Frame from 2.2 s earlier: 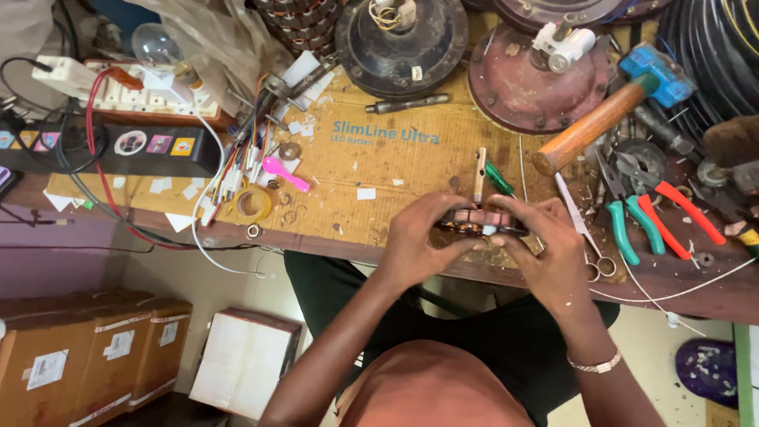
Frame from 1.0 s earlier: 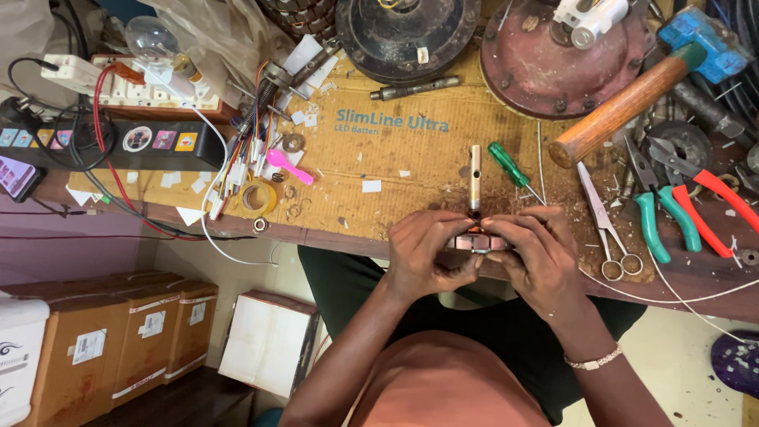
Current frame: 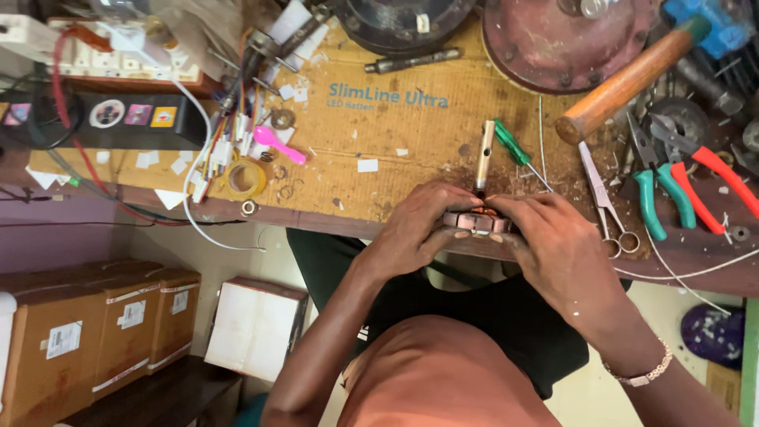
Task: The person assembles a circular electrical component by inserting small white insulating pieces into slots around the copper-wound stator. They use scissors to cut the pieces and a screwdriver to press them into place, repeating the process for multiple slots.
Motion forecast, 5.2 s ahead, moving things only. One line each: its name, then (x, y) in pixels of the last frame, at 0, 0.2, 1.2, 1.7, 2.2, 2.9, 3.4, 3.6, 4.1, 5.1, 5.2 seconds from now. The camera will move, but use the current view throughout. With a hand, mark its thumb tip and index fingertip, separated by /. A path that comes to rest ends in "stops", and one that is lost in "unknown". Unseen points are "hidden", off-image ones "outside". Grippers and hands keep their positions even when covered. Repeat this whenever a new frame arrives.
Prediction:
copper-wound stator with shaft: (479, 221) (479, 213) (487, 230) (488, 226) (486, 225) (482, 224) (486, 203) stops
green-handled screwdriver: (519, 154) (519, 154) (519, 154) (519, 154) (519, 154) (519, 154) (519, 154) (519, 154) (519, 154) (585, 219) (575, 212)
left hand: (463, 232)/(471, 199) (463, 225)/(473, 195) (495, 246)/(478, 216) (488, 244)/(475, 216) (490, 241)/(475, 219) (487, 240)/(472, 218) (477, 218)/(469, 185) (471, 214)/(473, 179) (468, 205)/(471, 180) (483, 213)/(485, 177) (483, 214)/(485, 179)
right hand: (507, 240)/(496, 198) (495, 240)/(495, 187) (502, 237)/(516, 204) (501, 236)/(514, 199) (501, 234)/(507, 214) (496, 233)/(502, 216) (512, 217)/(525, 178) (516, 218)/(523, 178) (552, 189)/(538, 168) (570, 224)/(597, 201) (562, 216)/(588, 194)

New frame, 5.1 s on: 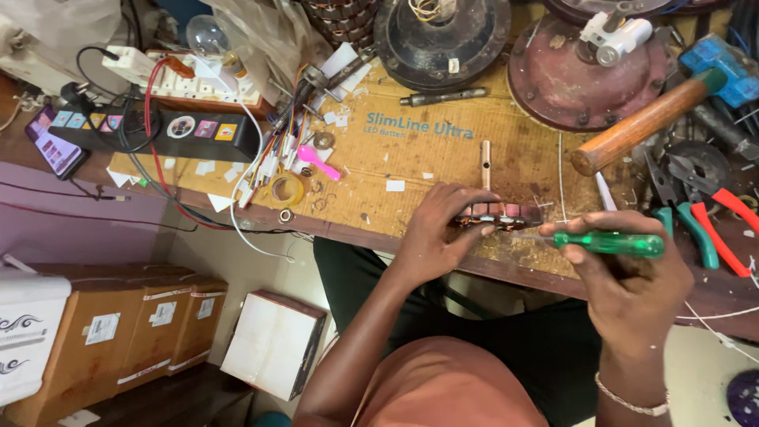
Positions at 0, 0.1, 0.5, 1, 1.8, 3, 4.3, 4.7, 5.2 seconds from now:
green-handled screwdriver: (587, 241) (577, 234) (555, 233) (559, 234) (599, 222) (569, 234) (482, 127) stops
left hand: (488, 230)/(490, 197) (488, 231)/(490, 198) (498, 238)/(498, 194) (503, 233)/(510, 200) (475, 235)/(482, 201) (492, 233)/(506, 199) (472, 232)/(476, 200) (470, 241)/(482, 208) (464, 235)/(479, 204)
right hand: (567, 243)/(593, 223) (559, 235)/(583, 216) (537, 235)/(554, 212) (542, 231)/(556, 206) (585, 223)/(600, 203) (547, 232)/(563, 210) (552, 195)/(552, 176) (507, 243)/(502, 200) (500, 239)/(494, 197)

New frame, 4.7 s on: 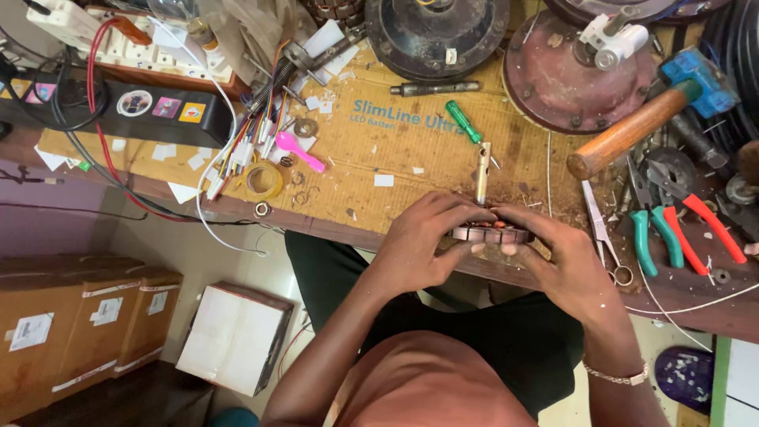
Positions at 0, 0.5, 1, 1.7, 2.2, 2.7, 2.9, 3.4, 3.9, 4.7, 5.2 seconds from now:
copper-wound stator with shaft: (485, 231) (482, 225) (489, 182) (495, 189) (488, 185) (504, 189) (491, 196) stops
steel scissors: (601, 234) (601, 234) (601, 234) (601, 234) (601, 234) (601, 234) (601, 234) (606, 232) (605, 236) (510, 309) (495, 305)
small white insulating piece: (326, 107) (326, 107) (326, 107) (326, 107) (326, 107) (326, 107) (326, 107) (347, 168) (393, 201) (477, 263) (476, 261)
left hand: (474, 250)/(488, 215) (467, 243)/(484, 211) (476, 199)/(472, 163) (275, 211)/(262, 201) (325, 158)/(317, 136) (382, 221)/(367, 187) (383, 254)/(363, 202) (350, 187)/(342, 155) (350, 167)/(342, 156) (472, 256)/(473, 255) (471, 254)/(469, 253)
right hand: (507, 251)/(503, 207) (501, 248)/(498, 203) (500, 188)/(499, 159) (504, 199)/(515, 161) (505, 200)/(511, 157) (563, 206)/(581, 178) (624, 251)/(633, 233) (618, 278)/(629, 264) (635, 266)/(632, 256) (489, 377)/(471, 334) (470, 375)/(458, 332)

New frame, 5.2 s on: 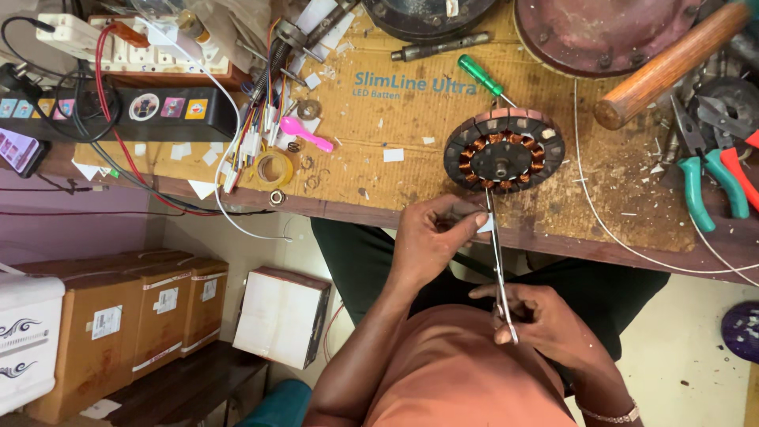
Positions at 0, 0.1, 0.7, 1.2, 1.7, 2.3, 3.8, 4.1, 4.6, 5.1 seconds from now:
steel scissors: (499, 270) (500, 271) (503, 268) (547, 259) (595, 248) (584, 258) (609, 244) (668, 190) (657, 195) (657, 195)
small white insulating piece: (485, 224) (485, 224) (486, 235) (481, 225) (485, 211) (506, 229) (446, 190) (473, 214) (517, 242) (505, 269)
left hand: (481, 217)/(480, 216) (482, 217)/(480, 218) (488, 228)/(487, 231) (480, 216)/(481, 213) (480, 216)/(473, 188) (496, 232)/(498, 215) (441, 198)/(449, 190) (469, 217)/(468, 194) (504, 246)/(504, 241) (497, 264)/(499, 262)
right hand: (488, 343)/(476, 299) (488, 343)/(476, 300) (489, 343)/(478, 302) (502, 321)/(506, 294) (556, 313)/(523, 266) (568, 332)/(523, 281) (607, 295)/(630, 244) (690, 243)/(711, 228) (521, 250)/(523, 221) (514, 280)/(518, 266)

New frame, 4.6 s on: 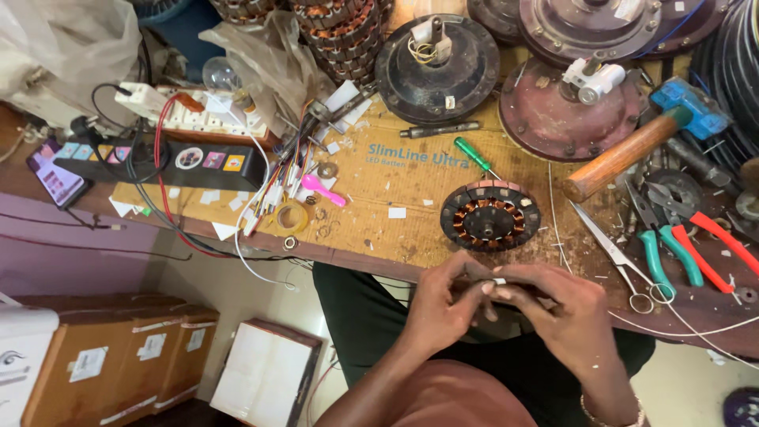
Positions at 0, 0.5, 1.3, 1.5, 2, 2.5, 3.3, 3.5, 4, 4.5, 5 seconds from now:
small white insulating piece: (499, 281) (491, 309) (489, 298) (497, 291) (500, 296) (505, 314) (510, 303) (509, 296) (500, 299) (508, 318) (541, 265)
left hand: (489, 287)/(490, 284) (485, 306)/(488, 306) (484, 296)/(485, 283) (492, 297)/(493, 286) (489, 298)/(493, 289) (495, 318)/(497, 309) (494, 309)/(496, 301) (501, 301)/(505, 296) (496, 312)/(496, 292) (502, 322)/(502, 310) (496, 216)/(484, 165)
right hand: (504, 291)/(505, 266) (501, 321)/(503, 307) (495, 296)/(500, 286) (507, 292)/(508, 286) (504, 295)/(508, 285) (503, 323)/(515, 311) (515, 306)/(520, 294) (512, 298)/(516, 288) (502, 305)/(508, 299) (515, 317)/(515, 319) (546, 270)/(553, 260)

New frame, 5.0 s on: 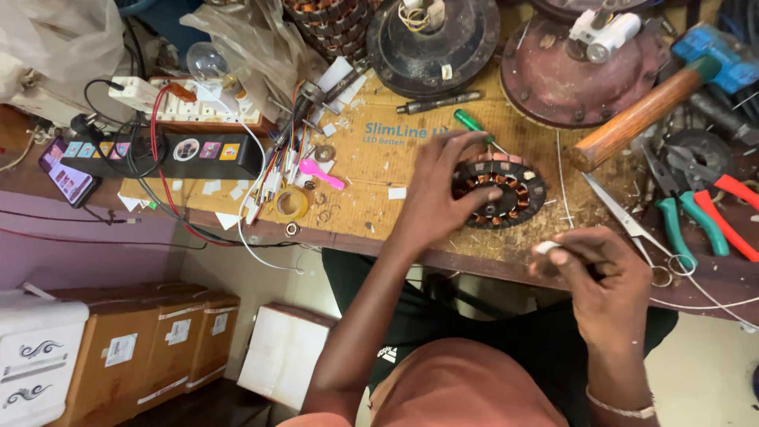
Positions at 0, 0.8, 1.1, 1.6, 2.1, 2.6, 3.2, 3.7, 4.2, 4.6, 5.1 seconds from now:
copper-wound stator with shaft: (497, 192) (486, 206) (484, 209) (479, 221) (475, 227) (486, 229) (483, 224) (477, 223) (473, 221) (462, 229) (460, 244)
small white insulating piece: (546, 247) (511, 218) (511, 220) (495, 230) (506, 238) (501, 241) (503, 230) (491, 227) (491, 220) (480, 236) (479, 254)
left hand: (496, 195)/(481, 141) (485, 228)/(503, 172) (482, 233)/(499, 200) (473, 237)/(499, 205) (490, 243)/(497, 207) (483, 252)/(493, 212) (491, 246)/(490, 214) (487, 240)/(490, 212) (486, 237)/(486, 212) (472, 244)/(486, 215) (466, 266)/(466, 216)
right hand: (550, 252)/(559, 241) (527, 218)/(525, 213) (526, 221)/(525, 212) (516, 240)/(510, 226) (518, 242)/(522, 231) (517, 250)/(513, 235) (524, 249)/(505, 228) (520, 251)/(496, 227) (504, 226)/(490, 219) (499, 251)/(489, 240) (495, 262)/(497, 223)

